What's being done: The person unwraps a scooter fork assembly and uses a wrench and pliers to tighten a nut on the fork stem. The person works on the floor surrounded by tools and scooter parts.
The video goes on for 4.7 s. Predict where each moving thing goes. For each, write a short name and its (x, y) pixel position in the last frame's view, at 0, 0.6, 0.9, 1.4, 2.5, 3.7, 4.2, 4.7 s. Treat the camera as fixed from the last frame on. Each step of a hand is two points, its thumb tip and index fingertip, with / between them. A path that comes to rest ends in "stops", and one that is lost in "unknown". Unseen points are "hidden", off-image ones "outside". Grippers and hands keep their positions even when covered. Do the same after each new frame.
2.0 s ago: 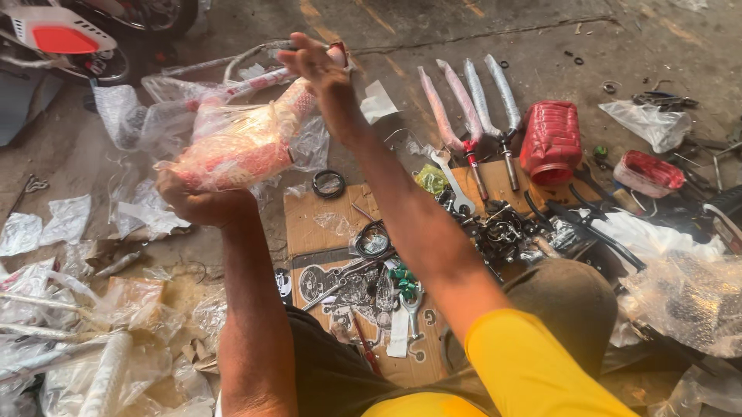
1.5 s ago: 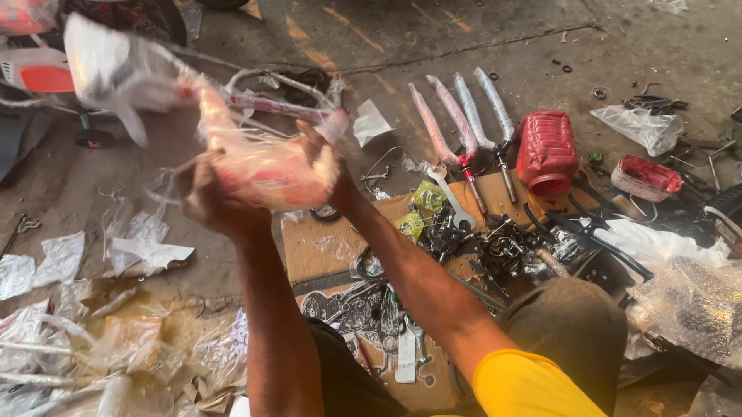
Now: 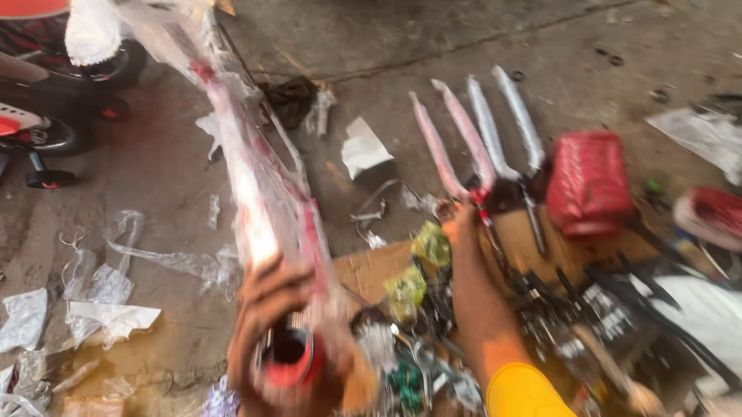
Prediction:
plastic-wrapped red bike frame: (261, 208) (241, 226) (180, 286) (200, 319) (255, 289) (202, 316) (228, 334) (220, 323)
plastic-wrapped red fork: (470, 180) (476, 174) (531, 205) (456, 399) (391, 391) (373, 381) (390, 390) (389, 384)
left hand: (344, 337)/(277, 310) (312, 372)/(283, 341) (330, 390)/(280, 349) (333, 348)/(287, 321) (244, 237)/(244, 226) (330, 372)/(302, 341) (369, 409)/(339, 383) (367, 406)/(337, 373)
right hand: (477, 174)/(446, 183) (476, 162)/(468, 152) (554, 247)/(518, 210) outside outside outside outside outside

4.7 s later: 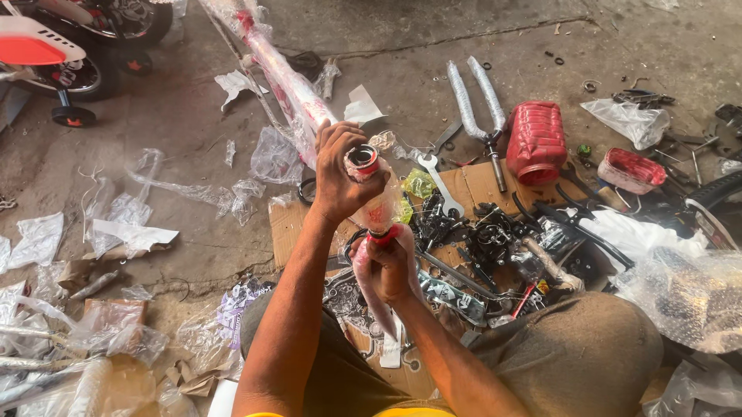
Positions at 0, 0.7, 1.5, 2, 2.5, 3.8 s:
plastic-wrapped red bike frame: (301, 102) (294, 106) (315, 133) (320, 140) (315, 132) (318, 134)
plastic-wrapped red fork: (383, 246) (374, 246) (385, 262) (380, 267) (373, 258) (382, 259)
left hand: (384, 175)/(367, 149) (381, 186)/(366, 158) (400, 207)/(375, 169) (383, 219)/(353, 162) (404, 211)/(383, 158) (390, 194)/(373, 175)
right hand: (370, 239)/(361, 235) (366, 241)/(357, 231) (404, 192)/(399, 171) (354, 219)/(362, 186) (371, 199)/(378, 176) (380, 253)/(382, 215)

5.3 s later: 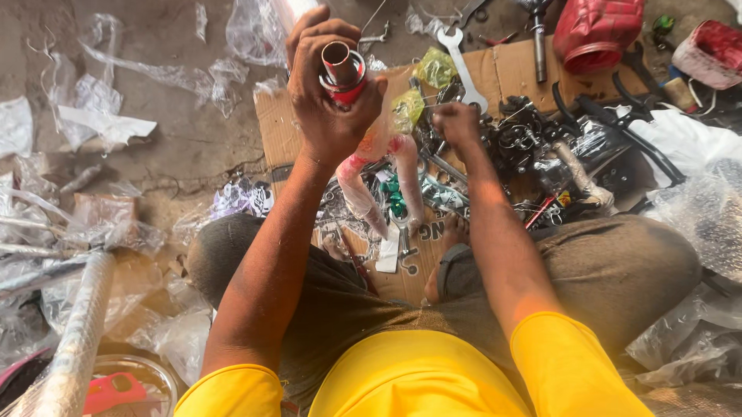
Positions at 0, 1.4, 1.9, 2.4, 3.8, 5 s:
plastic-wrapped red bike frame: (304, 23) hidden hidden (330, 139) outside outside
plastic-wrapped red fork: (377, 156) hidden hidden (338, 185) (331, 186) (320, 188)
right hand: (429, 114)/(428, 106) (427, 147)/(431, 141) (367, 187)/(366, 190) (366, 193)/(366, 194) (374, 191)/(379, 184) (389, 167)/(384, 159)

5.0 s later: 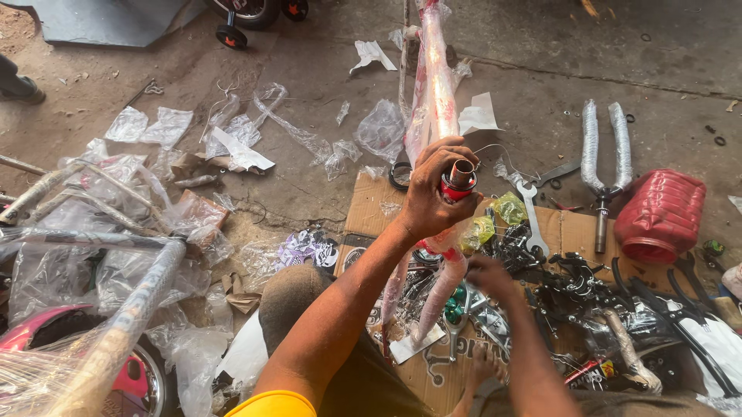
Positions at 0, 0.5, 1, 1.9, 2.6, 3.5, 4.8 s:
round metal headset nut: hidden (517, 194) (489, 177) (490, 169) (490, 174) hidden (505, 177)
left hand: (477, 198)/(469, 172) (477, 195)/(468, 169) (482, 187)/(469, 170) (482, 192)/(470, 166) (477, 190)/(472, 159) (473, 190)/(466, 146) (482, 193)/(466, 159)
right hand: (457, 268)/(454, 260) (515, 189)/(513, 182) (491, 177)/(488, 170) (493, 168)/(491, 156) (489, 176)/(488, 165) (473, 179)/(463, 169) (507, 174)/(505, 158)

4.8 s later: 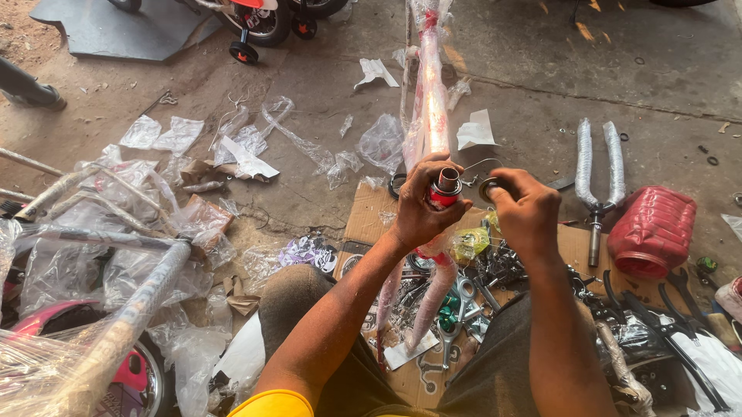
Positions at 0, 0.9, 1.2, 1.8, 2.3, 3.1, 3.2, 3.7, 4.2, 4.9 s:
round metal headset nut: (492, 189) (446, 168) (446, 166) (444, 172) (443, 176) (445, 179) (448, 175) (444, 176) (442, 181) (446, 175)
right hand: (493, 186)/(492, 171) (445, 184)/(444, 172) (431, 177)/(443, 161) (428, 178)/(416, 164) (422, 167)/(420, 149) (446, 159)/(448, 135) (448, 158)/(452, 132) (427, 185)/(423, 151) (440, 168)/(443, 141) (465, 154)/(464, 136)

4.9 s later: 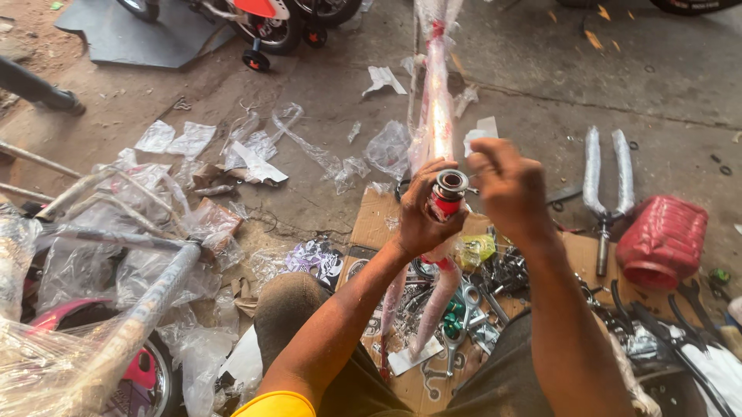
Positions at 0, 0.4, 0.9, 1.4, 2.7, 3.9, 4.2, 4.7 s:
right hand: (469, 162)/(469, 144) (467, 163)/(467, 146) (466, 166)/(470, 142) (469, 168)/(470, 147) (467, 174)/(467, 148) (463, 176)/(467, 149) (464, 178)/(468, 151) (468, 181)/(471, 156)

